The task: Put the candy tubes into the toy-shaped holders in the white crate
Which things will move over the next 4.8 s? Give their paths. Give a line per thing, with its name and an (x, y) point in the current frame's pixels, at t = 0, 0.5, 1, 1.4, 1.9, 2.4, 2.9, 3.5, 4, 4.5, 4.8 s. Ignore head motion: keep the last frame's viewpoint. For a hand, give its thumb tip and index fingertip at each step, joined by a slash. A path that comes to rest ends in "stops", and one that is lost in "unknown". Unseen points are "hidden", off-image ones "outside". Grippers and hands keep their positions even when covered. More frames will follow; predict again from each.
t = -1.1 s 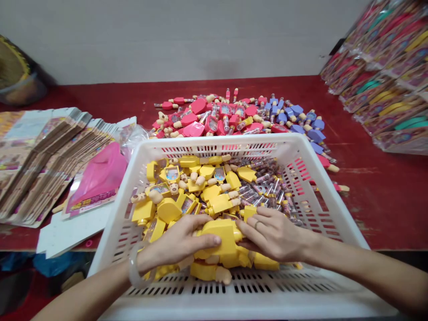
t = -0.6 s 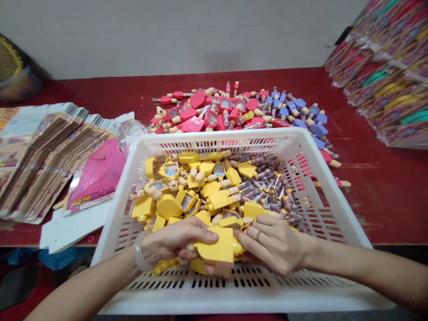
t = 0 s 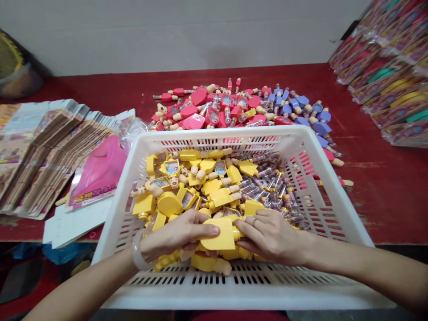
yellow toy-shaped holder: (218, 234) (218, 221) (227, 230) (222, 223) (169, 133) (150, 125) stops
yellow toy-shaped holder: hidden hidden hidden hidden hidden hidden (199, 186) (229, 222) (234, 231) (229, 230) (229, 224)
clear candy tube with yellow cap: (239, 232) (237, 218) (245, 232) (243, 215) hidden hidden hidden hidden hidden hidden hidden
clear candy tube with yellow cap: hidden hidden hidden hidden hidden (253, 182) (253, 190) (247, 215) (249, 222) (247, 220) (246, 219)
left hand: (222, 230)/(217, 243) (223, 230)/(221, 221) (213, 227)/(228, 220) (217, 241)/(225, 222) (175, 155)/(171, 141) (176, 170)/(168, 161) (197, 193)/(191, 181) (230, 237)/(232, 220) (231, 245)/(236, 223) (235, 242)/(233, 233) (225, 232)/(230, 220)
right hand: (238, 242)/(236, 229) (242, 219)/(240, 218) (239, 253)/(239, 246) (245, 217)/(241, 215) unknown

